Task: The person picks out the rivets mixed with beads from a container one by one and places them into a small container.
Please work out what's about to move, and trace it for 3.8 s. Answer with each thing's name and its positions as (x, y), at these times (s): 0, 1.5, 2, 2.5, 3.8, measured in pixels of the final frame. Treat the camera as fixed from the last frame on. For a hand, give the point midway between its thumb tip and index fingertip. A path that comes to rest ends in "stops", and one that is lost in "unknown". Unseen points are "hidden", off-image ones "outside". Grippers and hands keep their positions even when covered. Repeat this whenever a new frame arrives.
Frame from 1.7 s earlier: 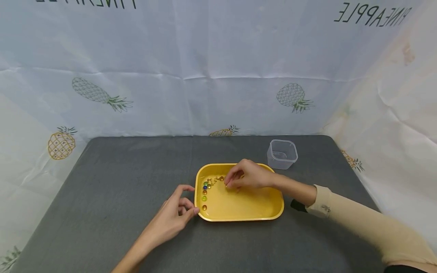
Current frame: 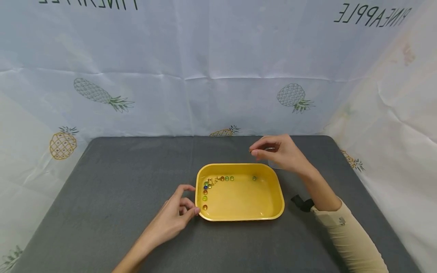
small metal rivet: (251, 152) (282, 140) (282, 141) (280, 143) (279, 146)
right hand: (253, 153) (285, 141) (285, 143) (284, 145) (282, 147)

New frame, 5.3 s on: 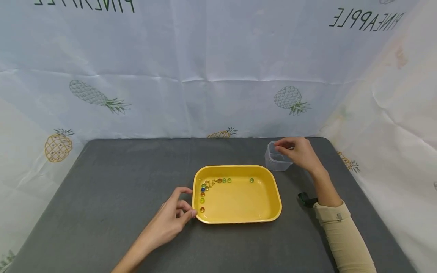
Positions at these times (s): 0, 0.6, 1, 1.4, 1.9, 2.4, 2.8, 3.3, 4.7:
small metal rivet: (216, 180) (216, 180) (216, 180) (216, 180) (216, 180) (216, 180) hidden hidden (223, 193)
right hand: (277, 148) (272, 146) (254, 154) (236, 171) (227, 177) (222, 183) (218, 187) (217, 188) (223, 195)

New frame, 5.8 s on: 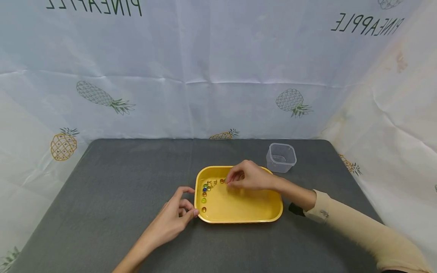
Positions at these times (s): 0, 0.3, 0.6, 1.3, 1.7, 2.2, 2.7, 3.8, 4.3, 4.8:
small metal rivet: (227, 185) (230, 179) (233, 174) (242, 163) (253, 154) (263, 148) (273, 146) (279, 147) stops
right hand: (228, 187) (231, 182) (235, 176) (245, 166) (255, 157) (266, 150) (276, 148) (281, 148) stops

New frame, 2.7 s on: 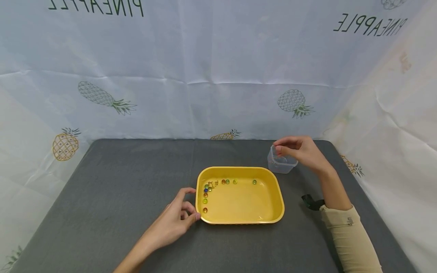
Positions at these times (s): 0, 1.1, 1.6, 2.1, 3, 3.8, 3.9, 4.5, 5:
right hand: (277, 148) (283, 149) (282, 150) (281, 152) (280, 153) (279, 152) (279, 152) (274, 150) (256, 159)

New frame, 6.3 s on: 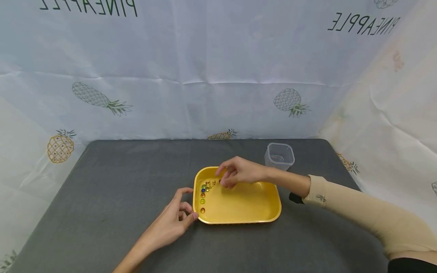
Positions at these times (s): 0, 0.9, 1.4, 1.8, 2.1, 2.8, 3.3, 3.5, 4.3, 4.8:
small metal rivet: (213, 185) (213, 185) (214, 188) (218, 194) (220, 196) (220, 198) (220, 188) (220, 184) (233, 170) (239, 163)
right hand: (219, 183) (214, 189) (216, 194) (219, 198) (219, 199) (220, 200) (221, 192) (222, 187) (234, 174) (243, 166)

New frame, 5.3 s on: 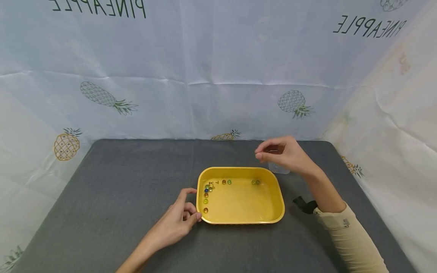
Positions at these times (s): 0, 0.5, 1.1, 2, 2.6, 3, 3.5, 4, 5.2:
small metal rivet: (255, 155) (268, 148) (277, 143) (282, 144) (282, 145) (281, 147) (281, 149) (281, 149) hidden
right hand: (259, 157) (271, 150) (280, 145) (284, 145) (285, 148) (285, 150) stops

